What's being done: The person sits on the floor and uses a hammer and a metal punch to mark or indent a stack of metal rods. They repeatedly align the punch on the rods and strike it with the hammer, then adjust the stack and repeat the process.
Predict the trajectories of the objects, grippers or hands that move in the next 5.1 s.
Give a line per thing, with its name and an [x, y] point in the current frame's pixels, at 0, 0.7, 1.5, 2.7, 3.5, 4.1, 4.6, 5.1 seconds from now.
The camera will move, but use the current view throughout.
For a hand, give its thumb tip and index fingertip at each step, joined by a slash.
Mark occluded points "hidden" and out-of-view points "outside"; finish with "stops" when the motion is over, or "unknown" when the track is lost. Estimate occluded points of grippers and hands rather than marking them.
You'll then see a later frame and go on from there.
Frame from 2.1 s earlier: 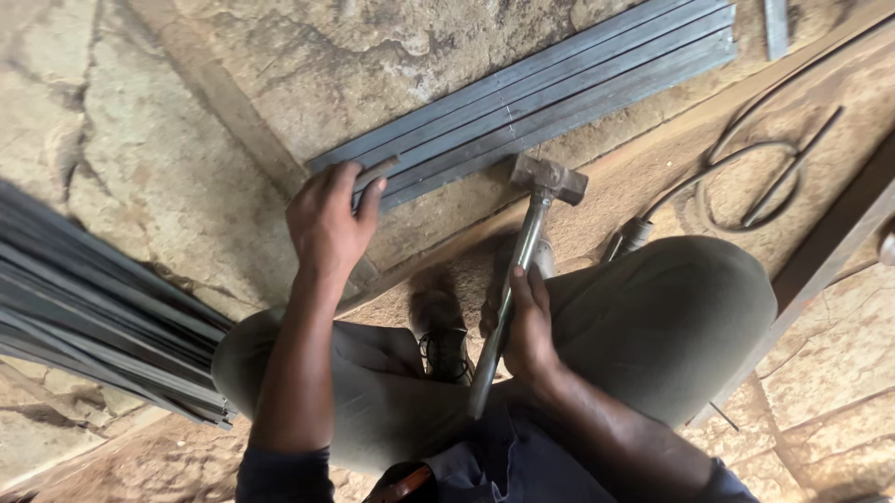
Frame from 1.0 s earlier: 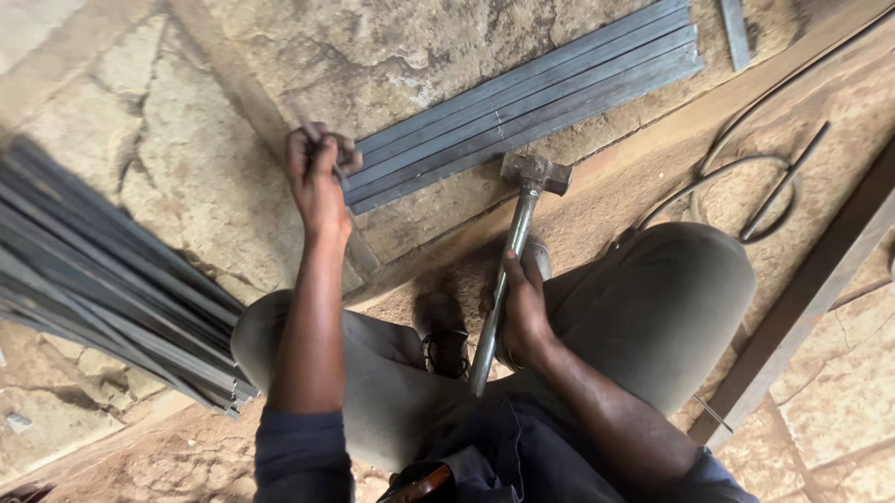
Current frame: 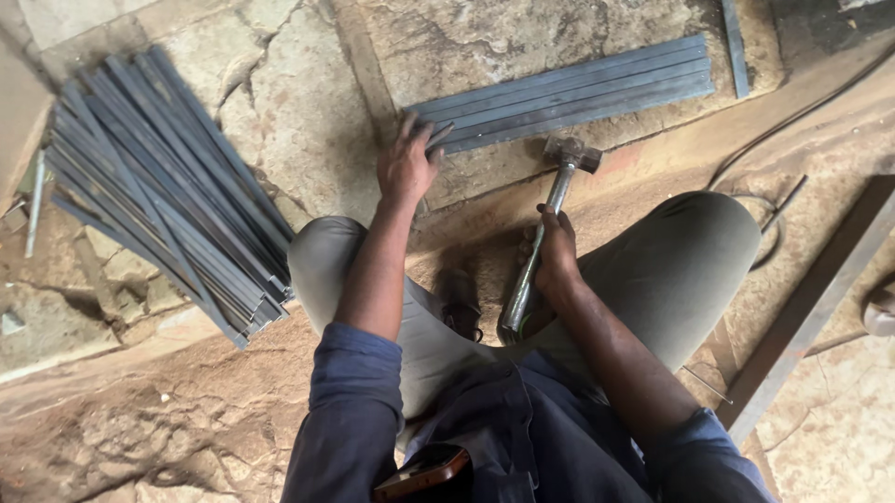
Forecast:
steel-handled hammer: [551, 212] [557, 206] [477, 233] [470, 231] [470, 232] [469, 231] [514, 149] [504, 153]
metal punch: [427, 140] [425, 146] [338, 112] [350, 109] [352, 108] [363, 97] [383, 101] [373, 96]
left hand: [442, 153]/[427, 122] [451, 157]/[418, 103] [348, 105]/[332, 96] [369, 108]/[355, 101] [370, 107]/[356, 99] [380, 99]/[371, 93] [396, 108]/[388, 107] [387, 104]/[382, 93]
right hand: [549, 209]/[539, 206] [557, 202]/[546, 196] [474, 242]/[471, 249] [458, 251]/[460, 254] [458, 246]/[460, 250] [471, 209]/[460, 234] [507, 165]/[495, 174] [505, 175]/[484, 178]

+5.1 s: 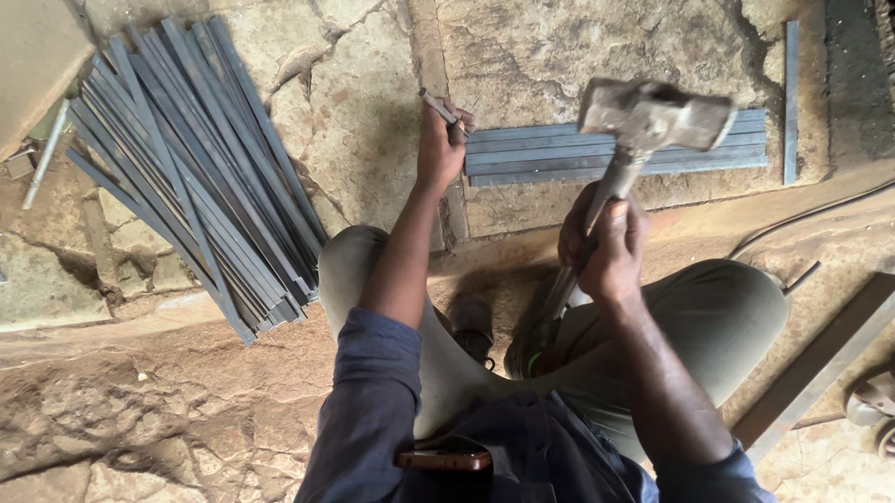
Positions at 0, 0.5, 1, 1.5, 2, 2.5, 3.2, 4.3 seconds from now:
steel-handled hammer: [615, 184] [584, 207] [802, 181] [552, 235] [533, 246] [531, 243] [530, 246] [770, 175]
metal punch: [445, 113] [446, 112] [467, 128] [441, 120] [424, 121] [425, 122] [426, 122] [472, 137]
left hand: [456, 123]/[455, 112] [459, 118]/[456, 107] [474, 135]/[472, 119] [459, 125]/[449, 115] [441, 122]/[431, 114] [443, 126]/[431, 114] [444, 126]/[431, 111] [479, 139]/[477, 141]
right hand: [619, 205]/[582, 206] [590, 216]/[563, 224] [769, 230]/[695, 193] [536, 227]/[540, 244] [529, 231]/[525, 252] [525, 232]/[522, 253] [524, 233]/[521, 252] [713, 232]/[655, 190]

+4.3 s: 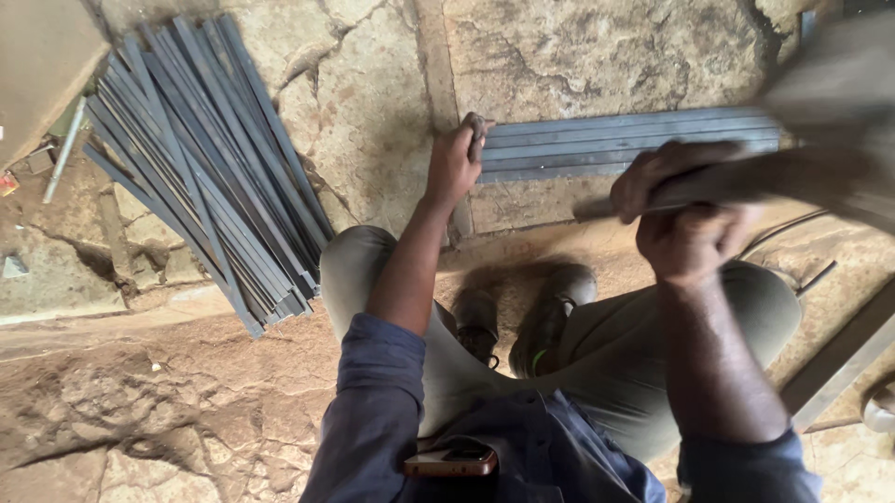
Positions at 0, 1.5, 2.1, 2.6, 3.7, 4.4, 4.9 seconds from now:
steel-handled hammer: [776, 170] [536, 243] [534, 241] [534, 245] [536, 179] [540, 237] [536, 237]
metal punch: [474, 130] [419, 142] [421, 143] [433, 140] [471, 154] [409, 154] [414, 148]
left hand: [481, 132]/[479, 134] [437, 140]/[429, 134] [441, 143]/[428, 135] [452, 142]/[445, 137] [479, 148]/[475, 143] [426, 144]/[415, 146] [431, 141]/[420, 144]
right hand: [715, 229]/[657, 185] [511, 246]/[522, 251] [511, 244]/[522, 253] [511, 246]/[521, 252] [532, 197]/[542, 206] [542, 219]/[529, 246] [541, 218]/[524, 245]

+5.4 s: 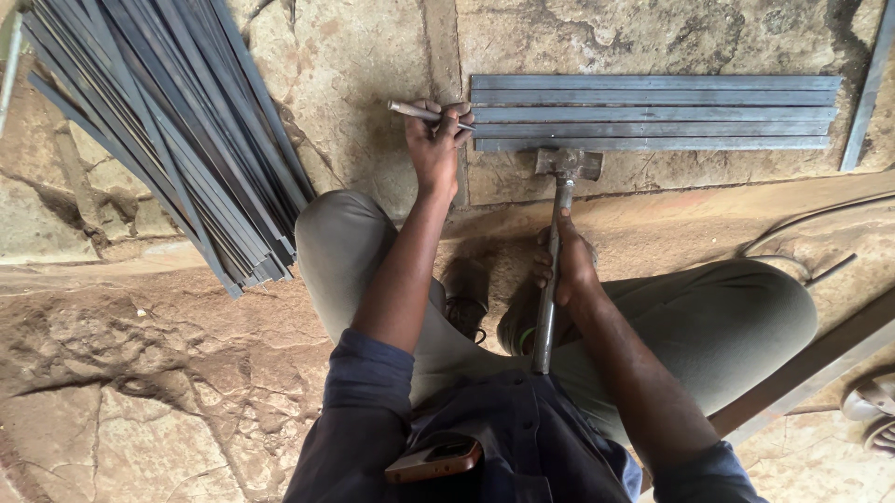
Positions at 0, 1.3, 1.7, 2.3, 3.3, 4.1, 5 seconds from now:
steel-handled hammer: [559, 232] [643, 190] [560, 217] [570, 220] [577, 230] [564, 213] [561, 267]
metal punch: [429, 116] [493, 126] [442, 118] [444, 117] [466, 118] [485, 138] [415, 153]
left hand: [451, 110]/[437, 108] [501, 134]/[504, 126] [464, 120]/[453, 118] [466, 118]/[454, 117] [487, 132]/[479, 128] [497, 155]/[490, 146] [484, 148]/[458, 119]
right hand: [568, 210]/[544, 240] [579, 204]/[579, 169] [543, 240]/[559, 225] [541, 222]/[554, 229] [549, 238]/[557, 247] [540, 241]/[556, 237] [539, 264]/[566, 228]

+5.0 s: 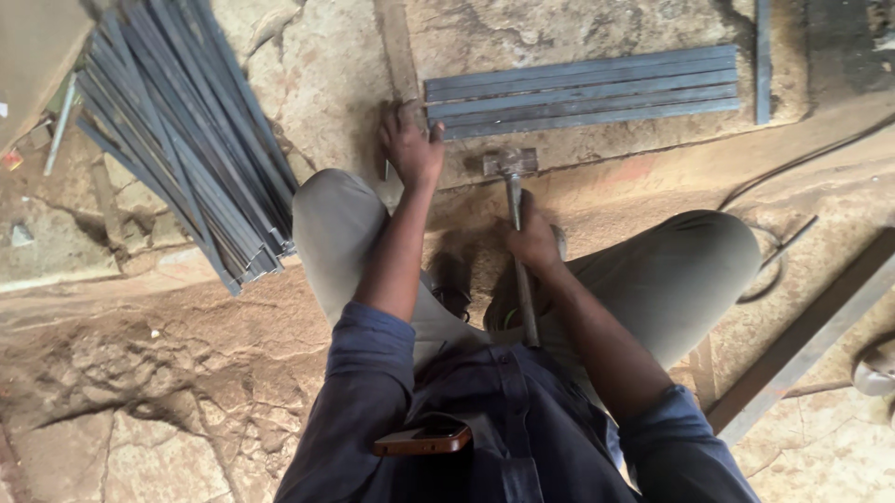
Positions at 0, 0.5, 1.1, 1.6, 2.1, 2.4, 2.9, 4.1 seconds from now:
steel-handled hammer: [517, 224] [512, 232] [515, 232] [518, 230] [524, 239] [518, 248] [522, 247] [508, 210]
metal punch: [386, 147] [347, 150] stops
left hand: [439, 128]/[413, 102] [462, 177]/[454, 128] [476, 188]/[445, 136] [480, 186]/[448, 133] [387, 145]/[369, 118] [217, 235]/[208, 230] [290, 217]/[245, 216] unknown
right hand: [497, 221]/[517, 189] [495, 226]/[514, 213] [496, 223]/[515, 213] [499, 222]/[519, 212] [501, 224]/[532, 194] [498, 244]/[524, 202] [506, 248]/[521, 233] [493, 213]/[513, 176]

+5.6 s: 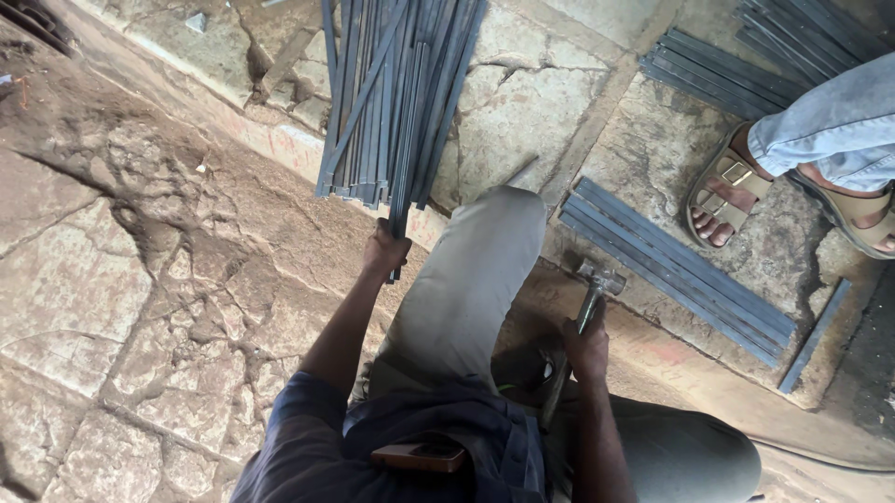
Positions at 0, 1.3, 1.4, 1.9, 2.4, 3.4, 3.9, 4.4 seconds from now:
steel-handled hammer: [582, 321] [652, 351] stops
small bundle of flat metal rods: [407, 161] [551, 116] [596, 177] [873, 307] [697, 182] [730, 169] [726, 159] [758, 175]
left hand: [407, 239]/[392, 229] [458, 206]/[459, 180] [479, 228]/[479, 202] [631, 294]/[630, 257] [616, 261]/[602, 241] [813, 220]/[856, 198] [825, 188]/[809, 180] outside
right hand: [567, 320]/[602, 295] [687, 217]/[675, 190] [732, 231]/[686, 189] outside/[893, 287] [693, 201]/[698, 192] [649, 199]/[665, 166] [645, 184]/[655, 171] [671, 183]/[675, 158]

